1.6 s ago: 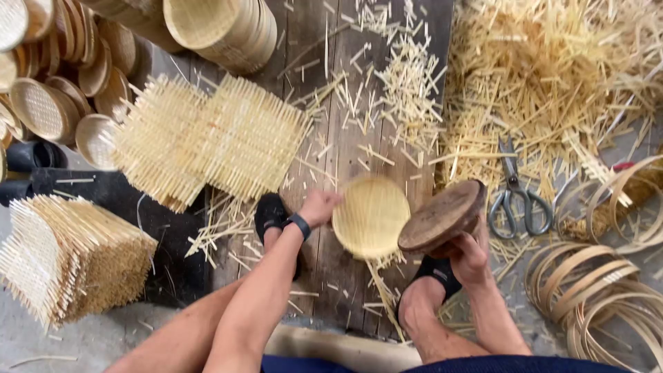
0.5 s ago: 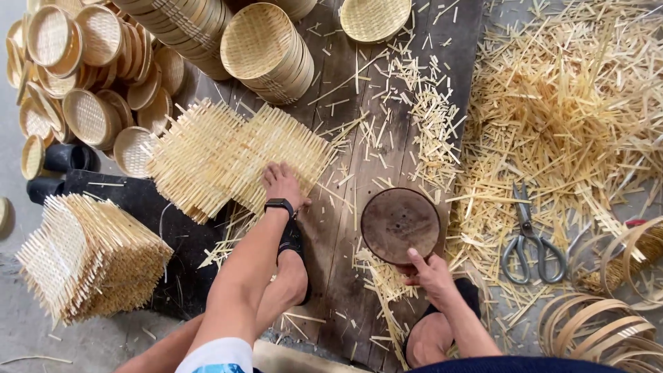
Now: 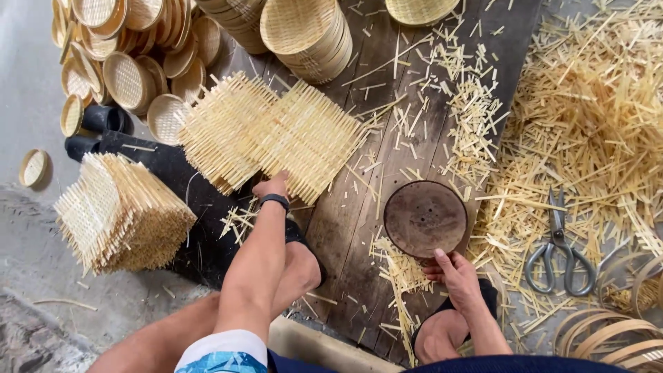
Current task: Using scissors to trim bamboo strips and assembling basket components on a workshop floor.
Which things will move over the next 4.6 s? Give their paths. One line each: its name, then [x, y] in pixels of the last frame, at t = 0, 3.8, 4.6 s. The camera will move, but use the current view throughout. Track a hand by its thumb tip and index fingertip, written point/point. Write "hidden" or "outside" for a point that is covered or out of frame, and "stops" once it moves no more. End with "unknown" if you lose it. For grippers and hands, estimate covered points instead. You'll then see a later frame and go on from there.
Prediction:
round dark wooden mold: [425, 219] [460, 252] hidden
woven bamboo mat: [308, 141] [314, 154] [433, 219]
left hand: [286, 170]/[263, 185] [325, 178]/[336, 162] [392, 212]/[386, 204]

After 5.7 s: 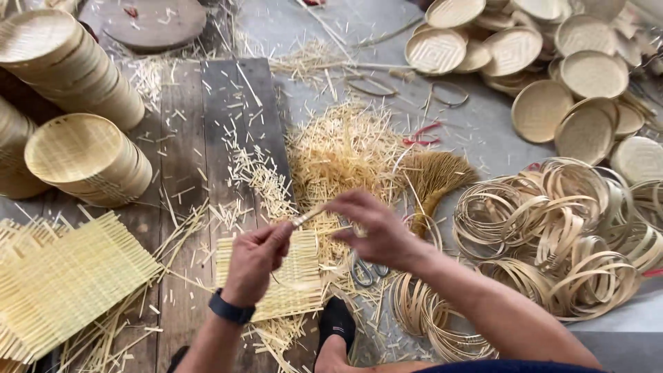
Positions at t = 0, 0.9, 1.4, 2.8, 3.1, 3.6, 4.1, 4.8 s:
woven bamboo mat: [271, 274] [271, 274] [271, 274] [271, 274] [271, 274] [271, 274] [271, 274] [264, 222]
thin bamboo hoop: [302, 252] [318, 307] [296, 273] [257, 259] [260, 274] [267, 259] [267, 265] [279, 245]
left hand: [281, 229]/[290, 235] [260, 232]/[272, 270] [250, 228]/[254, 243] [220, 270]/[217, 263] [229, 280]/[221, 273] [235, 264]/[229, 260] [229, 277]/[224, 273] [263, 228]/[267, 224]
right hand: [333, 234]/[327, 209] [280, 263]/[288, 260] [331, 218]/[323, 231] [292, 246]/[295, 242] [299, 255]/[300, 258] [302, 241]/[303, 243] [296, 250]/[301, 248] [251, 302]/[249, 265]

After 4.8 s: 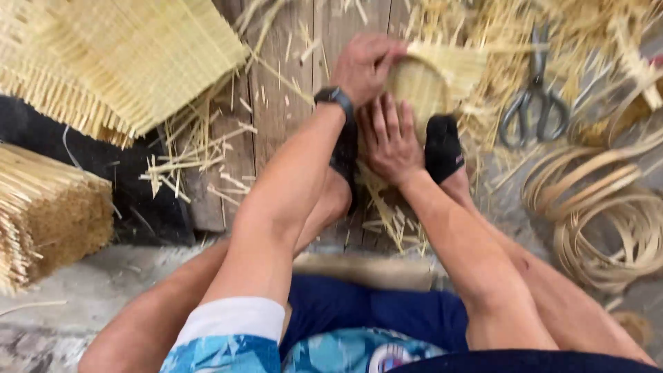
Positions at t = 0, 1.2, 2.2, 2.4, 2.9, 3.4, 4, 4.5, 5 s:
round dark wooden mold: hidden hidden hidden hidden [366, 123] [393, 118] [392, 122] [394, 122] [397, 123]
woven bamboo mat: [416, 91] [404, 116] [389, 114] [379, 123] [371, 82] [396, 118] [394, 124] [396, 123] [400, 123]
thin bamboo hoop: [410, 95] [397, 121] [387, 117] [378, 122] hidden hidden hidden hidden hidden
large metal scissors: [537, 88] [537, 88] [537, 88] [537, 88] [537, 88] [505, 126] [465, 131] [475, 122] [475, 120]
left hand: [395, 61]/[402, 54] [399, 67]/[397, 68] [387, 71]/[387, 71] [388, 97]/[385, 68] [353, 171]/[356, 149] [401, 149]/[410, 91] [410, 145]/[402, 93] [406, 155]/[425, 110] [416, 147]/[396, 86]
right hand: [354, 156]/[361, 113] [361, 175]/[389, 146] [430, 65]/[417, 64] [526, 70]/[512, 81] [484, 146]/[503, 129] [475, 164]/[481, 156] [459, 144]/[478, 138] [472, 135]/[488, 130] [465, 131]/[489, 122]

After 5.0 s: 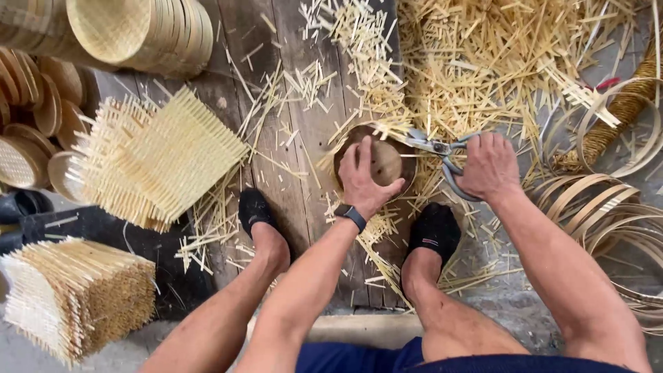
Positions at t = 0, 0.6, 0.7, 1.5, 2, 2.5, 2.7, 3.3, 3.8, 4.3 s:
round dark wooden mold: [376, 164] [372, 163] [372, 160] [370, 159] [368, 159] [369, 162] [373, 166] [374, 172] [380, 176] [381, 173]
thin bamboo hoop: hidden hidden hidden hidden [367, 158] [368, 161] [373, 165] [376, 171] [383, 176] [383, 174]
large metal scissors: [445, 151] [446, 148] [445, 145] [446, 143] [450, 137] [440, 151] [431, 145] [486, 129] stops
left hand: [400, 182]/[366, 135] [387, 199]/[389, 142] [394, 192]/[379, 136] [383, 193]/[383, 139] [387, 178]/[365, 131] [384, 187]/[382, 140] [384, 192]/[392, 146] [374, 129]/[368, 126] [370, 129]/[365, 125] [345, 167]/[341, 165]
right hand: [452, 160]/[476, 148] [464, 154]/[481, 151] [461, 155]/[481, 148] [465, 153]/[478, 150] [474, 156]/[485, 150] [460, 159]/[475, 157] [444, 160]/[473, 149] [446, 164]/[460, 146] [431, 165]/[434, 162] [421, 176]/[421, 180]

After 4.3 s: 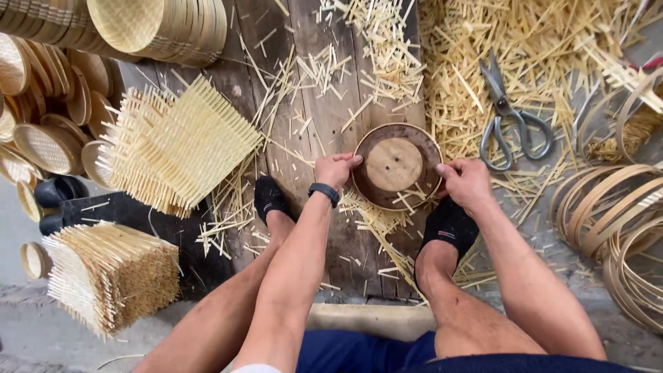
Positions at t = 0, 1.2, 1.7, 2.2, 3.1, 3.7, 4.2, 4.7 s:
round dark wooden mold: [396, 166] [417, 172] [476, 169] [506, 195] [406, 162] [395, 161] hidden hidden
woven bamboo mat: hidden [393, 161] [361, 155] [108, 15] [123, 53] [123, 53] [123, 53] hidden
thin bamboo hoop: [397, 167] [393, 161] [361, 155] [108, 15] [123, 53] [123, 53] [123, 53] hidden
woven bamboo mat: [196, 140] [196, 140] [196, 140] [196, 140] [196, 140] [247, 133] [389, 165] [393, 152]
left hand: [359, 160]/[355, 158] [372, 156]/[377, 143] [405, 183]/[399, 155] [167, 68]/[176, 49] [357, 169]/[351, 151] [268, 176]/[268, 155] [349, 179]/[322, 157] [353, 167]/[351, 158]
right hand: [436, 169]/[437, 173] [433, 181]/[439, 153] [508, 180]/[489, 159] [530, 201]/[524, 172] [444, 166]/[431, 166] [458, 175]/[445, 173] [425, 174]/[429, 159] [454, 164]/[469, 152]

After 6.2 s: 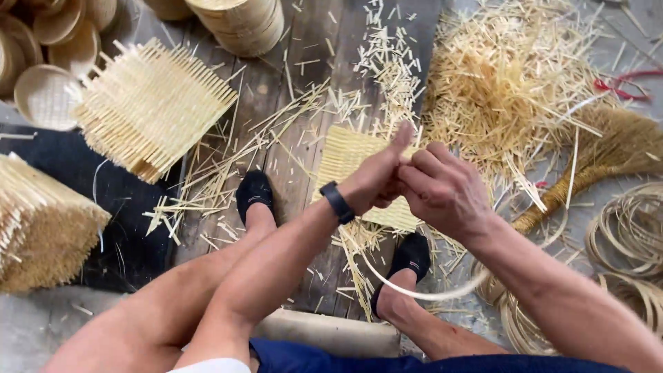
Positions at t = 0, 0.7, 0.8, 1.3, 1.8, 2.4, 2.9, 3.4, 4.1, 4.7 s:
woven bamboo mat: [365, 178] [365, 178] [365, 178] [365, 178] [365, 178] [365, 178] [365, 178] [365, 178] [411, 149] [391, 184]
thin bamboo hoop: [423, 233] [403, 177] [399, 183] [392, 170] [372, 171] [369, 174] [372, 176] [373, 185] [395, 161] [376, 197]
left hand: [391, 126]/[400, 174] [353, 126]/[358, 144] [366, 130]/[363, 148] [347, 129]/[342, 148] [334, 156]/[333, 149] [333, 161]/[330, 157] [336, 170]/[329, 164] [338, 167]/[334, 162] [386, 143]/[386, 143] [378, 149]/[374, 159]
right hand: [399, 189]/[400, 178] [473, 150]/[458, 171] [458, 150]/[457, 178] [462, 153]/[456, 185] [409, 174]/[413, 165] [409, 176]/[415, 172] [410, 176]/[416, 172] [413, 182]/[418, 179] [359, 207]/[363, 183] [393, 154]/[392, 155]

